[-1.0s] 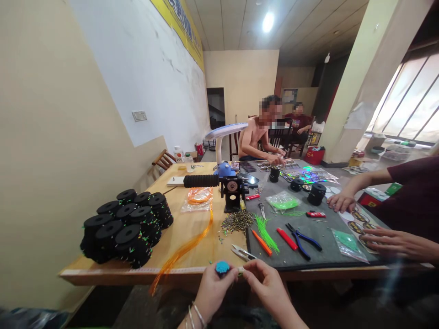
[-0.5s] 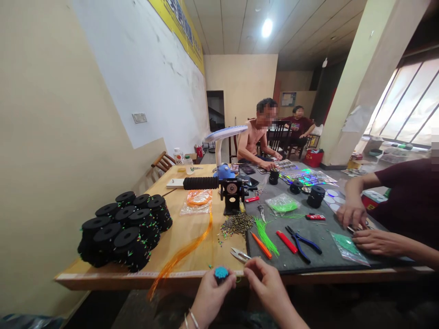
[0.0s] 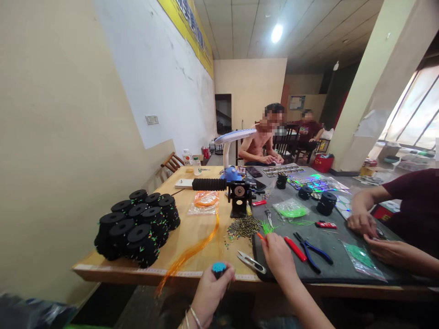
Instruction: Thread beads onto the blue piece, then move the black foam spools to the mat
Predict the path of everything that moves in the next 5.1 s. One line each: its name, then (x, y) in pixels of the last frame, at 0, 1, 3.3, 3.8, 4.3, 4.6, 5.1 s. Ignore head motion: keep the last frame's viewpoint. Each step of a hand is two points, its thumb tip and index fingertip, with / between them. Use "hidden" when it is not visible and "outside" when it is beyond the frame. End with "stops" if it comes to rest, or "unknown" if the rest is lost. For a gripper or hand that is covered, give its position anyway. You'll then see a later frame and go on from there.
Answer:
teal-topped black rod tool: (219, 269) (224, 269) hidden hidden (231, 283) (239, 283) (231, 277)
orange-handled needle tool: (261, 239) (248, 283) (259, 295) (255, 290) (250, 285) (248, 282) (249, 281)
right hand: (264, 241)/(264, 246) (247, 286)/(241, 283) (260, 302)/(245, 295) (251, 299)/(239, 292) (247, 299)/(242, 292) (250, 287)/(245, 291) (248, 282)/(247, 292)

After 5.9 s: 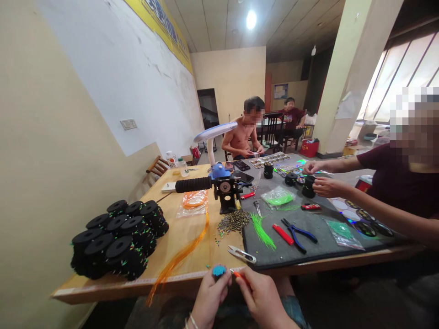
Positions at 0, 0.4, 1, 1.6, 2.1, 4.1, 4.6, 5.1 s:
teal-topped black rod tool: (218, 271) (218, 272) (218, 272) (225, 275) (241, 287) hidden (218, 273) (225, 279)
orange-handled needle tool: (237, 274) (237, 274) (238, 274) (249, 280) (262, 292) (254, 242) stops
blue-handled pliers: (297, 233) (297, 233) (297, 233) (297, 233) (297, 233) (294, 232) (312, 230) (261, 304)
left hand: (233, 268)/(230, 277) (233, 269)/(229, 278) (233, 268)/(228, 277) (241, 273)/(238, 276) (252, 290)/(256, 282) unknown
right hand: (239, 277)/(236, 285) (238, 277)/(235, 284) (238, 279)/(233, 284) (247, 279)/(244, 286) (261, 290)/(261, 300) (301, 244)/(300, 227) (309, 236)/(307, 229) (261, 325)/(255, 301)

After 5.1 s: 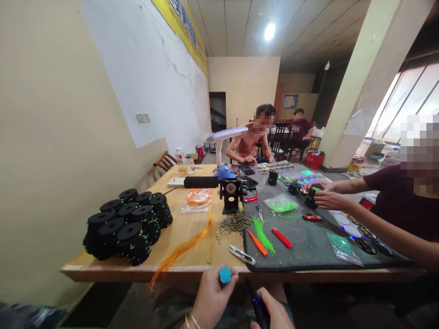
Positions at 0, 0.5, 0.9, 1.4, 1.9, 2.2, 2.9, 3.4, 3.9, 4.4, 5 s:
teal-topped black rod tool: (225, 275) (228, 279) (230, 279) (233, 285) (232, 285) (240, 285) (228, 287) (219, 283) (210, 283) (218, 282) (220, 285)
blue-handled pliers: (257, 304) (252, 300) (256, 297) (256, 289) (258, 289) (270, 300) (302, 250) (306, 246) stops
silver thread snips: (242, 255) (242, 255) (242, 255) (242, 255) (242, 255) (242, 255) (242, 255) (242, 255) (242, 244) (238, 283) (240, 286)
left hand: (239, 274)/(236, 279) (238, 278)/(239, 281) (238, 281)/(240, 282) (242, 287)/(243, 295) (243, 287)/(244, 292) (249, 288)/(254, 275) (247, 284)/(246, 289) (236, 282)/(237, 280) (230, 278)/(229, 282) (236, 279)/(234, 286) (239, 284)/(235, 286)
right hand: (255, 325)/(251, 302) (254, 320)/(249, 306) (257, 321)/(253, 315) (256, 313)/(256, 306) (258, 313)/(257, 306) (269, 324)/(266, 315) (298, 260)/(299, 254) (265, 255)/(262, 248) (248, 254)/(244, 252) (239, 291)/(240, 299) (241, 289)/(245, 303)

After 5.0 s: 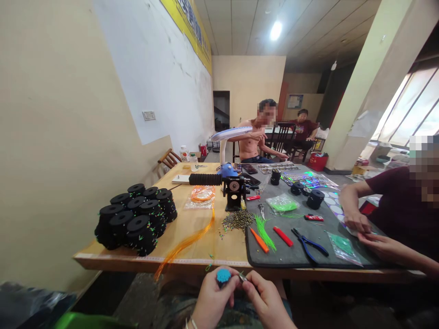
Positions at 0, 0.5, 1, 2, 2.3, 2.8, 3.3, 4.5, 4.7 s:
teal-topped black rod tool: (224, 276) (222, 276) (216, 276) (228, 281) (232, 286) (233, 289) (234, 289) (228, 287) (226, 288)
silver thread snips: (242, 278) (241, 257) (241, 242) stops
red lighter: (283, 236) (283, 236) (283, 236) (256, 283) (252, 286) (252, 287) (252, 286) (274, 255) (285, 235)
left hand: (241, 275)/(238, 278) (239, 274)/(237, 282) (231, 271)/(230, 280) (238, 275)/(240, 281) (235, 282)/(242, 281) (232, 286)/(242, 282) (233, 284)/(243, 283) (236, 279)/(240, 282) (236, 280)/(239, 282)
right hand: (243, 280)/(246, 294) (248, 276)/(251, 292) (248, 251)/(242, 241) (255, 261)/(250, 290) (250, 264)/(248, 294) (250, 263)/(248, 295) (250, 264)/(248, 295) (277, 246)/(271, 249) (284, 237)/(283, 236)

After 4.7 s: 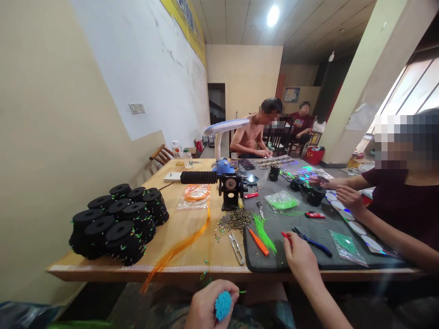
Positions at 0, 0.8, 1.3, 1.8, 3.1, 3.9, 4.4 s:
teal-topped black rod tool: (223, 305) (224, 293) (222, 301) (216, 295) (215, 291) (216, 297) (205, 306)
left hand: (234, 294)/(238, 296) (235, 293)/(233, 295) (234, 302)/(237, 298) (238, 297)/(234, 300) (237, 299)/(235, 297) (234, 301)/(231, 302) (216, 312)/(217, 315)
right hand: (285, 238)/(284, 236) (243, 295)/(232, 289) (248, 296)/(244, 300) (243, 302)/(239, 300) (240, 300)/(239, 304) (239, 297)/(236, 301) (231, 308)/(224, 310)

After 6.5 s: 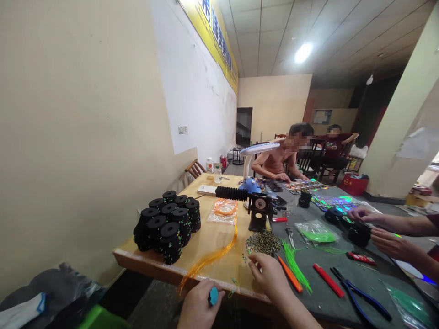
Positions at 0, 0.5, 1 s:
teal-topped black rod tool: (213, 296) (209, 269) (206, 249)
right hand: (252, 260)/(248, 261) (229, 221)/(230, 221) unknown

